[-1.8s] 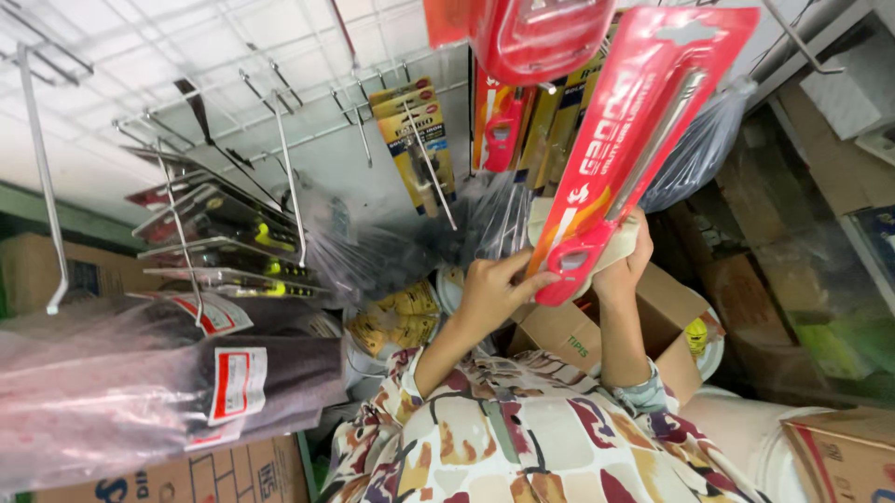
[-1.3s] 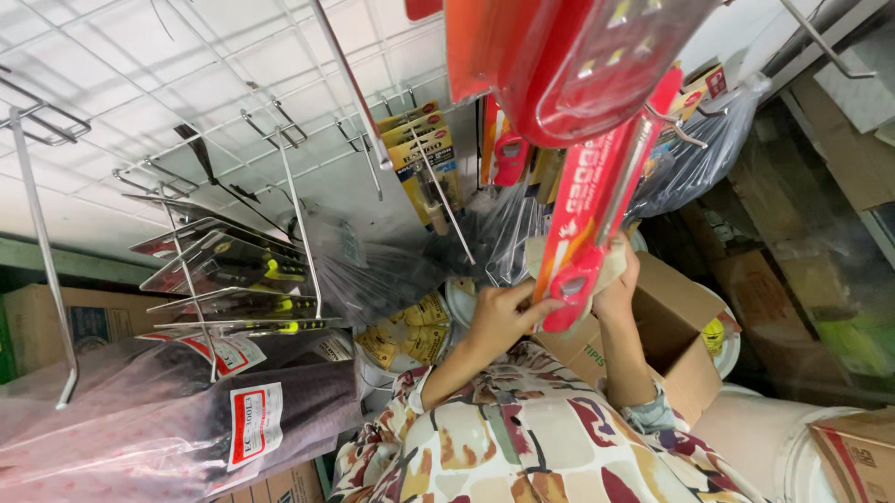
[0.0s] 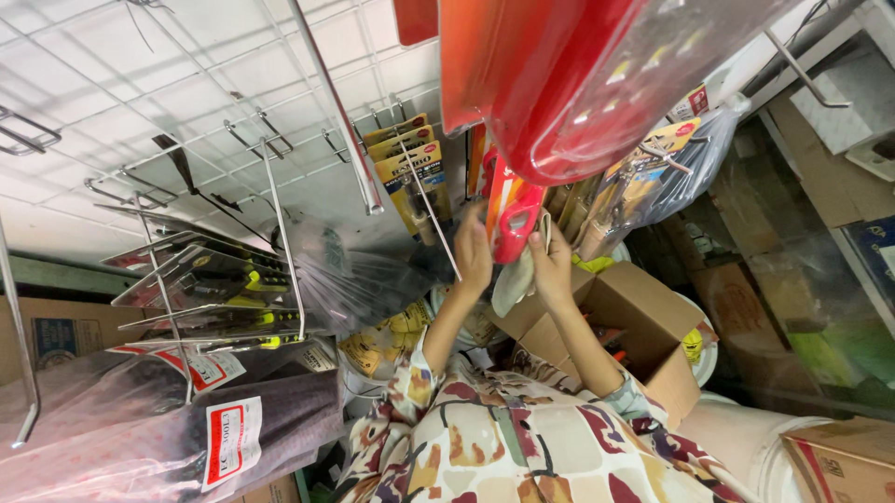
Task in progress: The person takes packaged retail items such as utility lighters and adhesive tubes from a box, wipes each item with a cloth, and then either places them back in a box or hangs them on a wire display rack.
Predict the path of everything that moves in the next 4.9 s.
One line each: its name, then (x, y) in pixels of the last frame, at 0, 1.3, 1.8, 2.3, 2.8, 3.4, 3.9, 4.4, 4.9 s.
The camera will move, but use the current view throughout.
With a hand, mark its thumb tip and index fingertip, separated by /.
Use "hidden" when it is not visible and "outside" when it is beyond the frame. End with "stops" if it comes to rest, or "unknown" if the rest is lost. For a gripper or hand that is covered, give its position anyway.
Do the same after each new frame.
pale green cloth: (517, 274) (519, 271) (517, 271) (520, 276) (517, 275) (518, 275) (518, 277) (519, 290) (589, 360)
left hand: (480, 222)/(490, 203) (505, 194)/(491, 172) (477, 157)/(478, 140) (485, 144)/(477, 131) (481, 153)/(475, 136) (488, 159)/(485, 144) (489, 154)/(489, 142) (481, 162)/(485, 151) (483, 264)/(488, 254)
right hand: (534, 232)/(534, 210) (540, 230)/(536, 210) (539, 228)/(537, 207) (540, 230)/(538, 209) (539, 231)/(536, 211) (540, 231)/(536, 210) (539, 231)/(538, 208) (537, 248)/(529, 235) (643, 358)/(623, 332)

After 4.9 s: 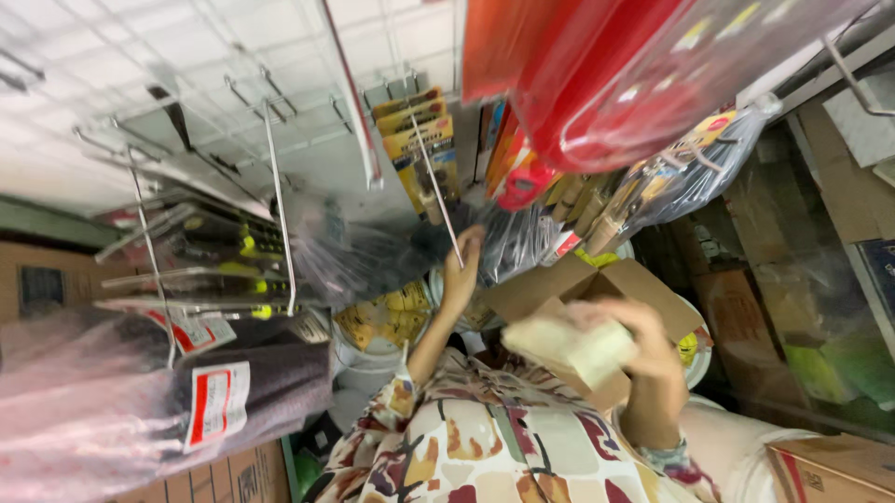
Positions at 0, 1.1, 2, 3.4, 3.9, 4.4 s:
pale green cloth: (571, 347) outside outside outside outside outside
left hand: (474, 239)/(480, 230) outside outside outside outside outside
right hand: (626, 349)/(609, 321) outside outside outside outside outside

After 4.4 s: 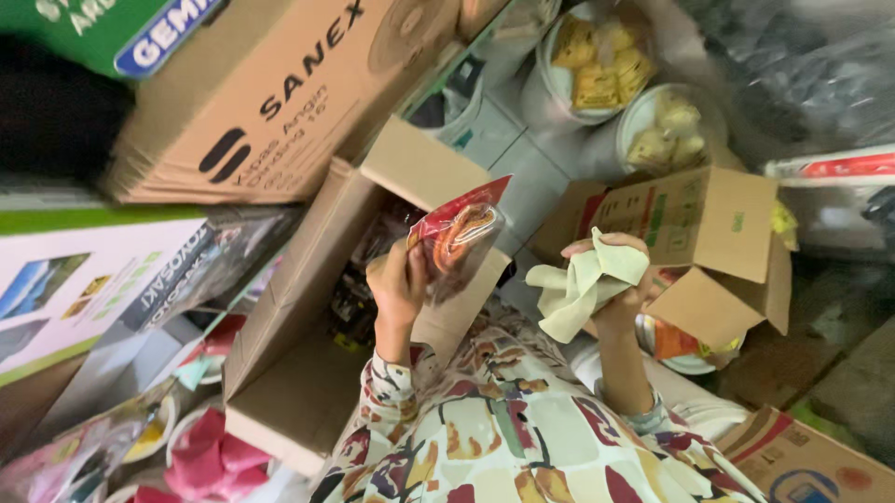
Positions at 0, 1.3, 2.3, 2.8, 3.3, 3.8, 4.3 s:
pale green cloth: (587, 282) outside (889, 130) outside (791, 132) outside outside
red and white TRM cord pack: (459, 235) (782, 188) (803, 123) outside outside outside outside
left hand: (417, 244)/(419, 237) (784, 141)/(786, 134) (878, 84)/(872, 88) outside outside outside outside
right hand: (621, 260)/(608, 240) outside (887, 142)/(878, 142) outside (826, 133)/(836, 133) outside outside

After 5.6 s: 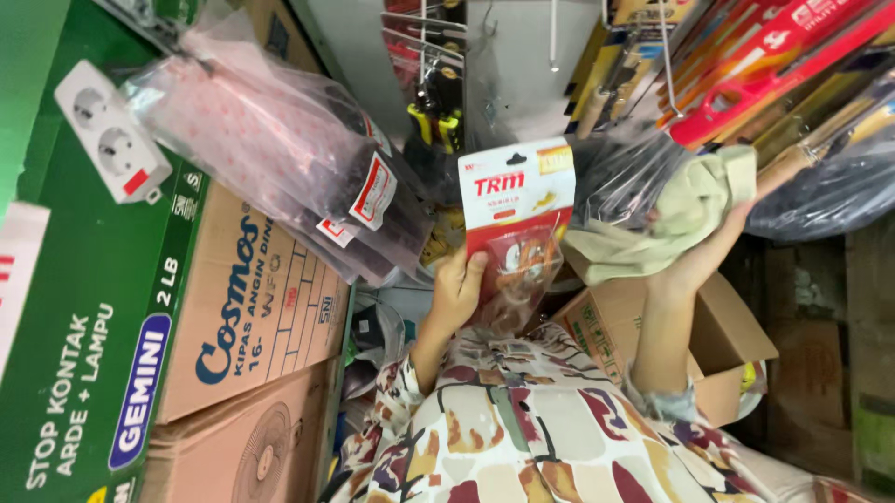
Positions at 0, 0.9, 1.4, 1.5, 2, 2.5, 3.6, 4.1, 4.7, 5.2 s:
pale green cloth: (668, 217) (550, 258) (587, 287) (611, 276) (550, 297) (598, 252) (591, 125) (576, 41) (550, 100) (551, 90)
red and white TRM cord pack: (515, 235) (497, 196) (465, 198) (484, 216) (475, 205) (547, 233) (539, 150) (533, 71) (527, 63) (529, 54)
left hand: (486, 255)/(492, 243) (481, 240)/(496, 224) (439, 225)/(449, 212) (458, 229)/(471, 224) (450, 231)/(460, 221) (518, 213)/(524, 202) (502, 87)/(512, 79) (497, 73)/(478, 48) (499, 66)/(472, 41) (503, 61)/(475, 32)
right hand: (750, 208)/(720, 169) (519, 276)/(521, 268) (594, 283)/(590, 267) (621, 280)/(623, 263) (558, 308)/(549, 287) (590, 232)/(598, 213) (582, 124)/(581, 109) (568, 42)/(569, 29) (548, 90)/(557, 73) (546, 81)/(547, 74)

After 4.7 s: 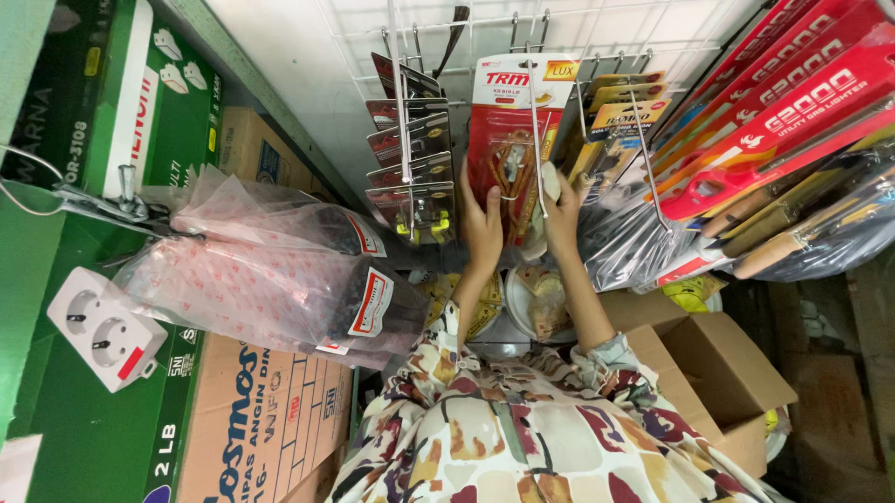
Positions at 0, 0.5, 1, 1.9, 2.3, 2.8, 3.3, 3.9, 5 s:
pale green cloth: (545, 196) (546, 191) (544, 227) (559, 359) (508, 441) outside outside outside outside
red and white TRM cord pack: (515, 144) (517, 137) (519, 125) (506, 154) stops
left hand: (495, 186)/(465, 160) (498, 180)/(467, 150) (499, 175)/(467, 147) (500, 314)/(483, 287) outside outside outside outside outside
right hand: (542, 187)/(549, 170) (540, 183)/(540, 176) (536, 192)/(543, 184) (552, 341)/(547, 321) (497, 428)/(485, 410) outside outside outside outside

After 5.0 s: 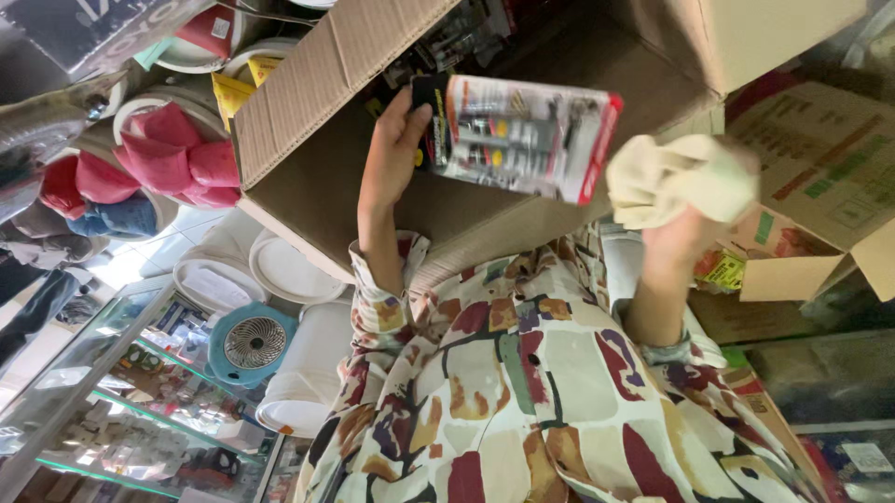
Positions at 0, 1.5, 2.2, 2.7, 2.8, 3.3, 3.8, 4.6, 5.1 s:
pale green cloth: (678, 182) (674, 222) outside outside outside outside outside hidden hidden
epoxy adhesive tubes pack: (515, 137) (659, 309) (770, 310) (888, 358) outside outside outside hidden hidden
left hand: (428, 109)/(432, 88) (631, 285)/(652, 259) (699, 305)/(700, 294) (831, 358)/(824, 345) (861, 399)/(863, 386) outside outside unknown
right hand: (721, 182)/(679, 183) (716, 296)/(700, 262) outside outside outside outside outside unknown

